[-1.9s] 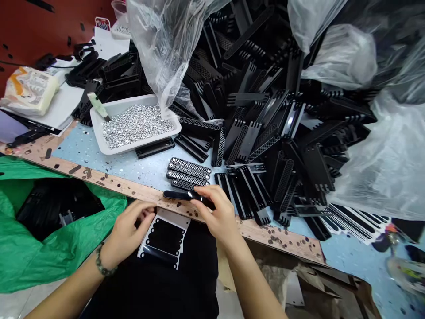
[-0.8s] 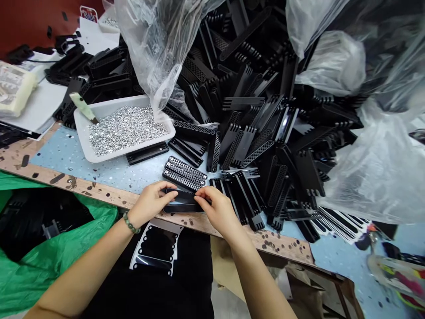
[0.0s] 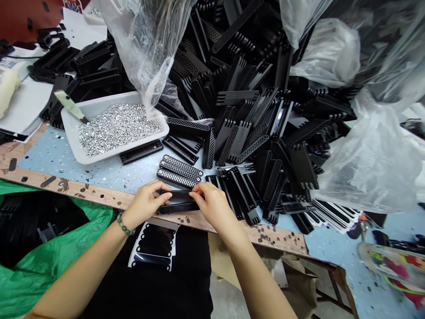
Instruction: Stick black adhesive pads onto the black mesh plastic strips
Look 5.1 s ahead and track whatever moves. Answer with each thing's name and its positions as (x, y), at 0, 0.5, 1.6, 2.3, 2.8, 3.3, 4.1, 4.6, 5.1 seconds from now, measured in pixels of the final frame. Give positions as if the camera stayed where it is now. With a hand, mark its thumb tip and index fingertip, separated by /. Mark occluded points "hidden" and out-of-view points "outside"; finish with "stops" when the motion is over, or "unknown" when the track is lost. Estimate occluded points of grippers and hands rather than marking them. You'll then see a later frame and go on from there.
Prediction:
white backing sheet: (154, 245) (154, 245) (154, 245) (157, 245) (158, 234) (158, 237) (161, 241) stops
black adhesive pad: hidden hidden hidden hidden (156, 244) (153, 238) (158, 243) (186, 183) (165, 179)
left hand: (173, 193)/(171, 192) (172, 194)/(170, 193) (173, 194)/(170, 192) (140, 246)/(136, 235) (152, 250)/(154, 253) (148, 245)/(147, 248) (150, 231)/(146, 240) (156, 177)/(157, 167) (157, 180)/(165, 172)
right hand: (193, 192)/(194, 194) (201, 190)/(203, 193) (201, 189)/(205, 191) (178, 252)/(169, 243) (160, 247)/(153, 239) (155, 251)/(148, 242) (178, 250)/(168, 241) (183, 186)/(180, 181) (167, 179)/(163, 176)

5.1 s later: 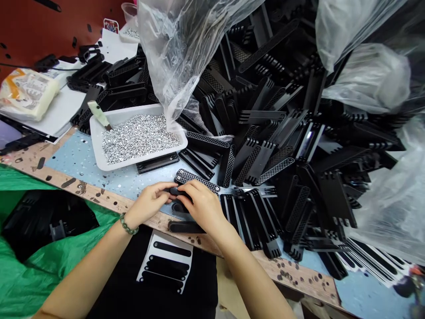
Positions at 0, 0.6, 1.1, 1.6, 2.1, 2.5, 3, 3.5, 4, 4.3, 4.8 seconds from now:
black adhesive pad: (179, 193) (181, 194) (190, 193) stops
black adhesive pad: hidden hidden hidden hidden hidden (165, 266) (165, 260) (166, 254) (230, 235) (200, 185) (180, 178)
left hand: (171, 193)/(179, 185) (177, 193)/(178, 189) (182, 194)/(181, 192) (182, 195)/(179, 193) (176, 197)/(174, 190) (140, 279)/(141, 267) (153, 267)/(155, 274) (150, 257)/(148, 266) (157, 205)/(164, 197) (177, 182)/(178, 176) (180, 183)/(184, 176)
right hand: (181, 194)/(177, 191) (183, 197)/(184, 194) (203, 199)/(202, 200) (202, 198)/(208, 196) (222, 237)/(223, 222) (170, 280)/(161, 274) (163, 267)/(158, 260) (178, 265)/(172, 261) (228, 239)/(226, 231) (200, 187)/(194, 180) (187, 182)/(179, 179)

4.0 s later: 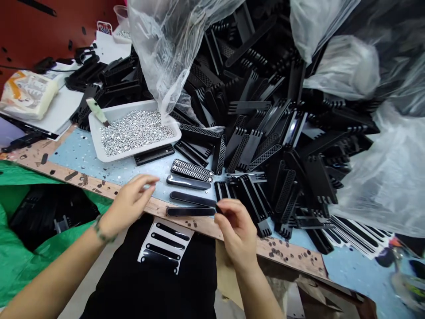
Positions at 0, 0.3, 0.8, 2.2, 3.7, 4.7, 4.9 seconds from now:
black adhesive pad: (220, 210) (193, 171) (176, 167) (187, 174) stops
black adhesive pad: (161, 254) (161, 254) (161, 254) (161, 254) (157, 255) (217, 251) (223, 208)
left hand: (155, 190)/(161, 184) (173, 172)/(174, 166) (176, 172)/(180, 166) (180, 172)/(177, 173) (154, 257)/(150, 263) (142, 227)/(147, 228) (161, 166)/(168, 161)
right hand: (218, 214)/(217, 208) (193, 173)/(188, 167) (182, 170)/(174, 168) (199, 176)/(202, 177) (158, 259)/(153, 249) (223, 246)/(215, 234) (222, 213)/(219, 202)

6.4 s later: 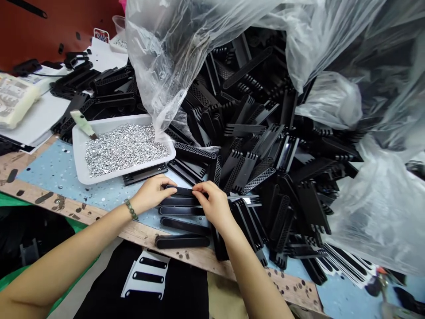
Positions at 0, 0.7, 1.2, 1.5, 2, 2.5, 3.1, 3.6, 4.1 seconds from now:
white backing sheet: (146, 276) (146, 276) (146, 276) (146, 276) (146, 276) (146, 276) (150, 276) (143, 279) (147, 288)
black adhesive pad: (159, 256) (159, 256) (159, 256) (159, 256) (159, 256) (159, 256) (159, 256) (150, 266) (183, 276)
bunch of black mesh plastic strips: (182, 214) (182, 214) (189, 215) (189, 211) (187, 167) stops
bunch of black mesh plastic strips: (219, 234) (219, 234) (219, 234) (217, 222) (172, 207) (170, 222) (170, 215) (173, 211) (173, 211)
left hand: (177, 189)/(177, 189) (178, 187)/(177, 187) (189, 237)/(197, 195) (189, 230)/(197, 187) (165, 220)/(150, 182) (132, 258)/(134, 239) (143, 264)/(143, 255) (144, 274)/(147, 277) (133, 267)/(139, 253)
right hand: (196, 190)/(193, 192) (202, 191)/(202, 189) (230, 209)/(222, 201) (224, 237)/(225, 222) (173, 242)/(180, 189) (179, 251)/(181, 232) (183, 249)/(175, 240) (151, 278)/(148, 260) (176, 276)/(172, 258)

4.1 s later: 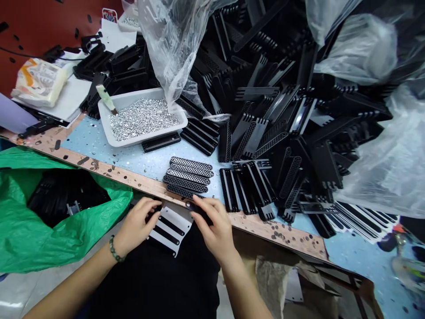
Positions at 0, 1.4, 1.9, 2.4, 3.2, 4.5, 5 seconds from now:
white backing sheet: (170, 229) (169, 223) (169, 223) (170, 218) (169, 224) stops
black adhesive pad: (201, 213) (183, 193) (187, 190) (183, 193) stops
black adhesive pad: (171, 226) (171, 226) (171, 226) (167, 223) (179, 178) (178, 178) (184, 180)
left hand: (158, 212)/(162, 204) (175, 192)/(178, 190) (174, 192)/(174, 185) (165, 224)/(168, 228) (163, 178)/(168, 170) (175, 177)/(176, 174) (175, 174)/(176, 174)
right hand: (195, 212)/(191, 197) (197, 193)/(197, 196) (198, 208)/(202, 193) (169, 229)/(166, 216) (181, 180)/(179, 176) (180, 181)/(177, 177) (192, 181)/(193, 178)

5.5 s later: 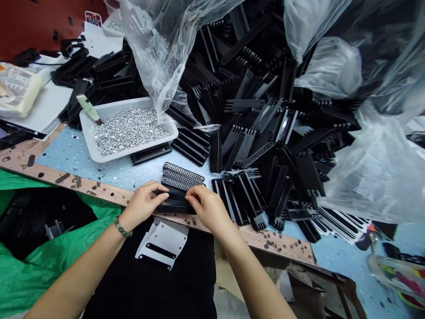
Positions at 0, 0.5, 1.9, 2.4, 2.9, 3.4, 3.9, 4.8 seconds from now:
white backing sheet: (163, 243) (163, 243) (165, 238) (175, 256) (175, 253) stops
black adhesive pad: (161, 251) (161, 251) (160, 252) (210, 256) (173, 183) (171, 181) (177, 186) (178, 186)
left hand: (168, 193)/(169, 193) (169, 192)/(168, 191) (156, 255)/(158, 250) (147, 249)/(151, 249) (164, 183)/(165, 176) (167, 183)/(170, 177) (171, 185)/(172, 184) (172, 185)/(172, 186)
right hand: (189, 195)/(187, 198) (193, 193)/(197, 188) (160, 256)/(157, 241) (217, 240)/(211, 233) (176, 185)/(169, 177) (171, 182)/(167, 183) (188, 187)/(184, 188) (190, 185)/(184, 187)

